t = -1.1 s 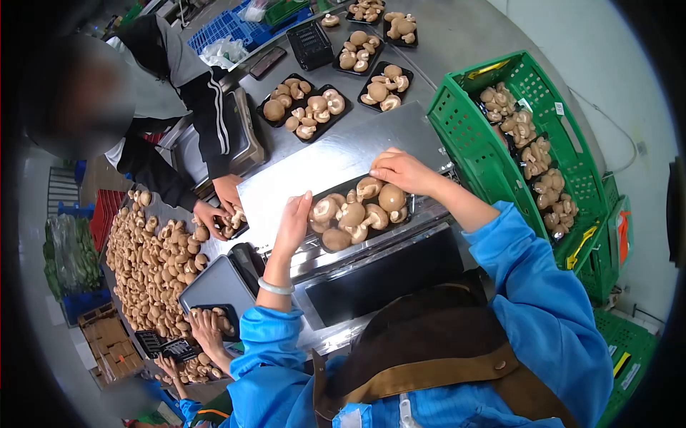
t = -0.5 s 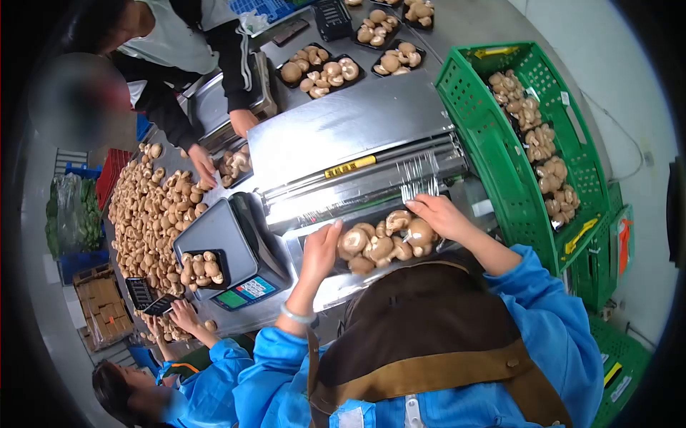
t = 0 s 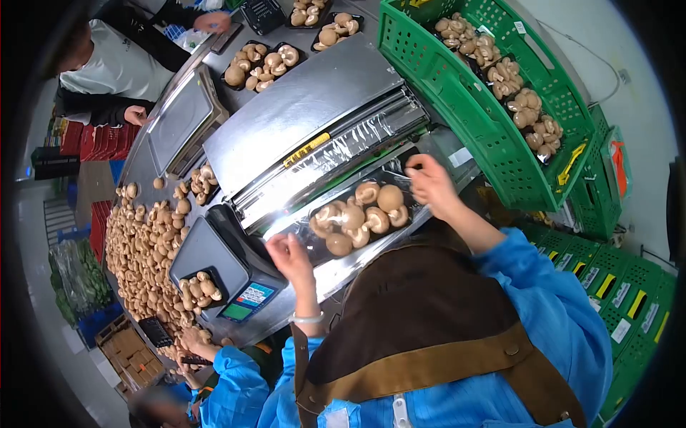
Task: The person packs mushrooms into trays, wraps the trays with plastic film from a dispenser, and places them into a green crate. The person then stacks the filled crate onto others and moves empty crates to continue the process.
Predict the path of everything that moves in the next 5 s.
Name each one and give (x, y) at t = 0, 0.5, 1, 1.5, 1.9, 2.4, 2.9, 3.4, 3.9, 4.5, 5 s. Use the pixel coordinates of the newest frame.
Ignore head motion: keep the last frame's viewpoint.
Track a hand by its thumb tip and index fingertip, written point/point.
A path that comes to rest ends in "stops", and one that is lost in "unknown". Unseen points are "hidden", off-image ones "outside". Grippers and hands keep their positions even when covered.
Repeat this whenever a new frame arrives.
black tray of mushrooms: (359, 217) (411, 231) (412, 284) (498, 36) (427, 40) hidden hidden hidden hidden hidden hidden
black tray of mushrooms: (204, 183) (204, 183) (204, 183) (204, 183) (204, 183) (204, 183) (213, 174) (197, 177) (255, 128) (288, 111) (284, 118)
clear plastic film sheet: (352, 211) (412, 226) (425, 260) hidden hidden hidden hidden hidden hidden hidden hidden
round brown mushroom: hidden hidden hidden hidden hidden hidden hidden hidden (275, 102) (319, 68) (312, 91)
left hand: (294, 235)/(288, 236) (373, 204)/(376, 184) (442, 258)/(445, 239) (384, 140)/(387, 138) (370, 126)/(373, 125) (171, 211)/(178, 208) (188, 179)/(197, 189) (166, 189)/(177, 194) (208, 147)/(222, 148) (294, 117)/(283, 91) (257, 157)/(244, 144)
right hand: (409, 174)/(410, 169) (426, 221)/(418, 214) (448, 233)/(436, 225) (518, 40)/(503, 35) (436, 33)/(434, 37) (413, 18)/(409, 17) (183, 165)/(201, 152) (185, 156)/(201, 152) (248, 93)/(270, 86) (320, 84)/(309, 65) (343, 93)/(339, 88)

